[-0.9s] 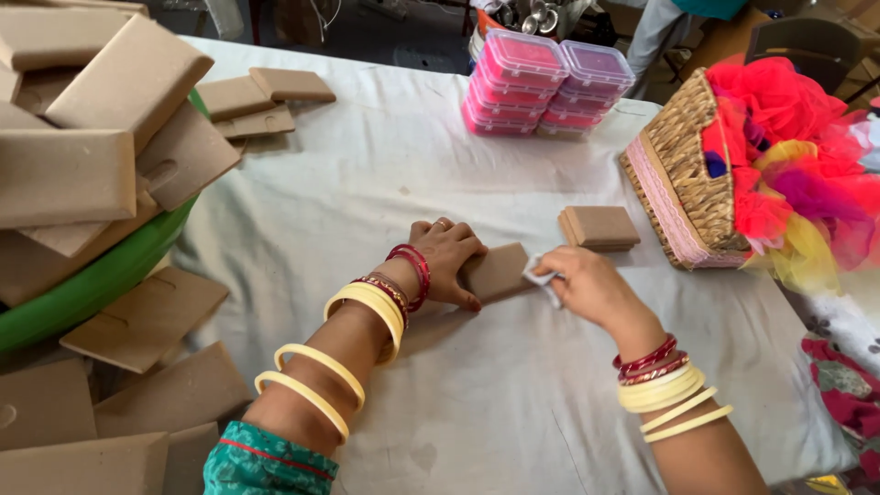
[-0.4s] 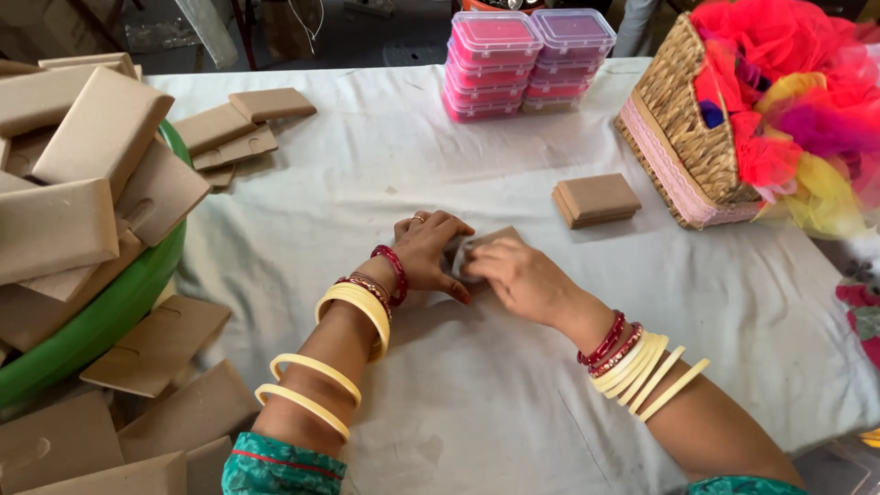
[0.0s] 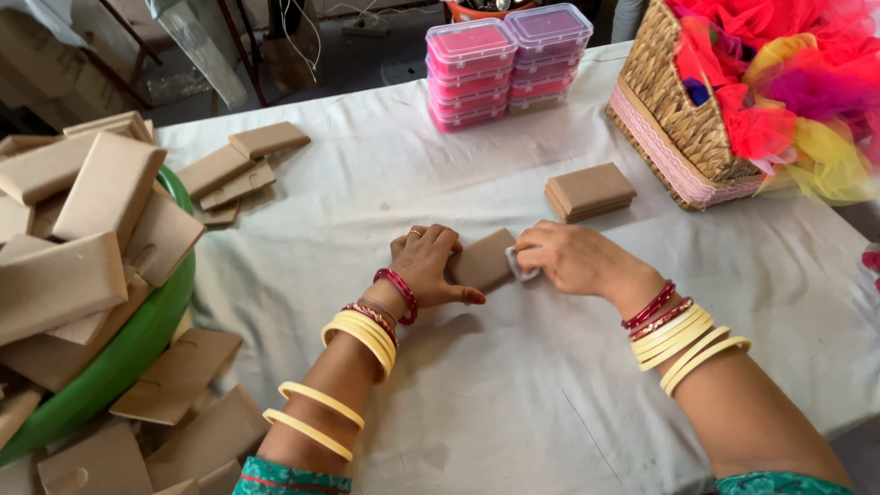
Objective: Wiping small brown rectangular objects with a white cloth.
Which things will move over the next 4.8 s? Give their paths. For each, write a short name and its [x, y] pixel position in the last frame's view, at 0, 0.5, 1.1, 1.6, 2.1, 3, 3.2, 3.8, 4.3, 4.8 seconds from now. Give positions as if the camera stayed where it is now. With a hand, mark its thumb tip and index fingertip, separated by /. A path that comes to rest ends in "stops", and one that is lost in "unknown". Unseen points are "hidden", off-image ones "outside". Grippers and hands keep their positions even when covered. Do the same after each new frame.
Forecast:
small brown rectangular board: [485, 261] [483, 246] [496, 243] [519, 311] [513, 281] [510, 322] [533, 313] [510, 301] [517, 316] [501, 280]
white cloth: [521, 264] [560, 223] [500, 224] [511, 239] [504, 277] [498, 302] [533, 235] [552, 229] [495, 309] [469, 328]
left hand: [481, 306]/[456, 250] [461, 266]/[453, 252] [462, 200]/[496, 208] [475, 262]/[559, 256] [444, 215]/[555, 223] [466, 236]/[577, 252] [470, 239]/[580, 277] [447, 221]/[562, 239] [496, 240]/[561, 284] [465, 216]/[569, 251]
right hand: [540, 264]/[529, 268] [579, 224]/[559, 191] [524, 250]/[499, 228] [529, 257]/[525, 227] [516, 297]/[500, 281] [514, 306]/[495, 295] [552, 243]/[540, 224] [561, 251]/[550, 233] [510, 312]/[495, 305] [486, 339]/[470, 335]

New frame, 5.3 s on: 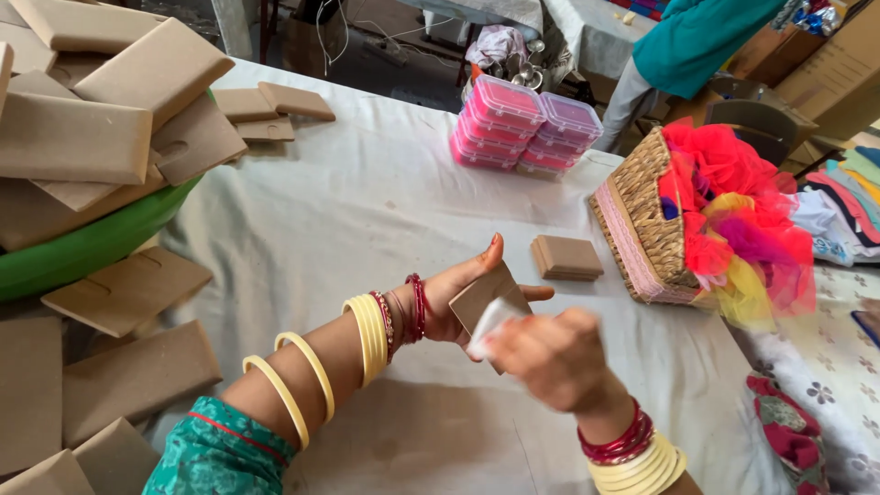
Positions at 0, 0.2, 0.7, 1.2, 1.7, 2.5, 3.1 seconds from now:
white cloth: [491, 327] [486, 327] [573, 275] [531, 282] [514, 392] [469, 368] [485, 276]
left hand: [491, 234]/[547, 299] [483, 234]/[546, 308] [510, 352]/[488, 242] [462, 349]/[475, 254] [462, 349]/[474, 268] [445, 352]/[475, 271] [462, 351]/[459, 271]
right hand: [497, 344]/[489, 340] [497, 334]/[486, 333] [594, 268]/[585, 252] [534, 277]/[531, 262] [515, 378]/[495, 367] [494, 378]/[479, 371] [500, 280]/[485, 272]

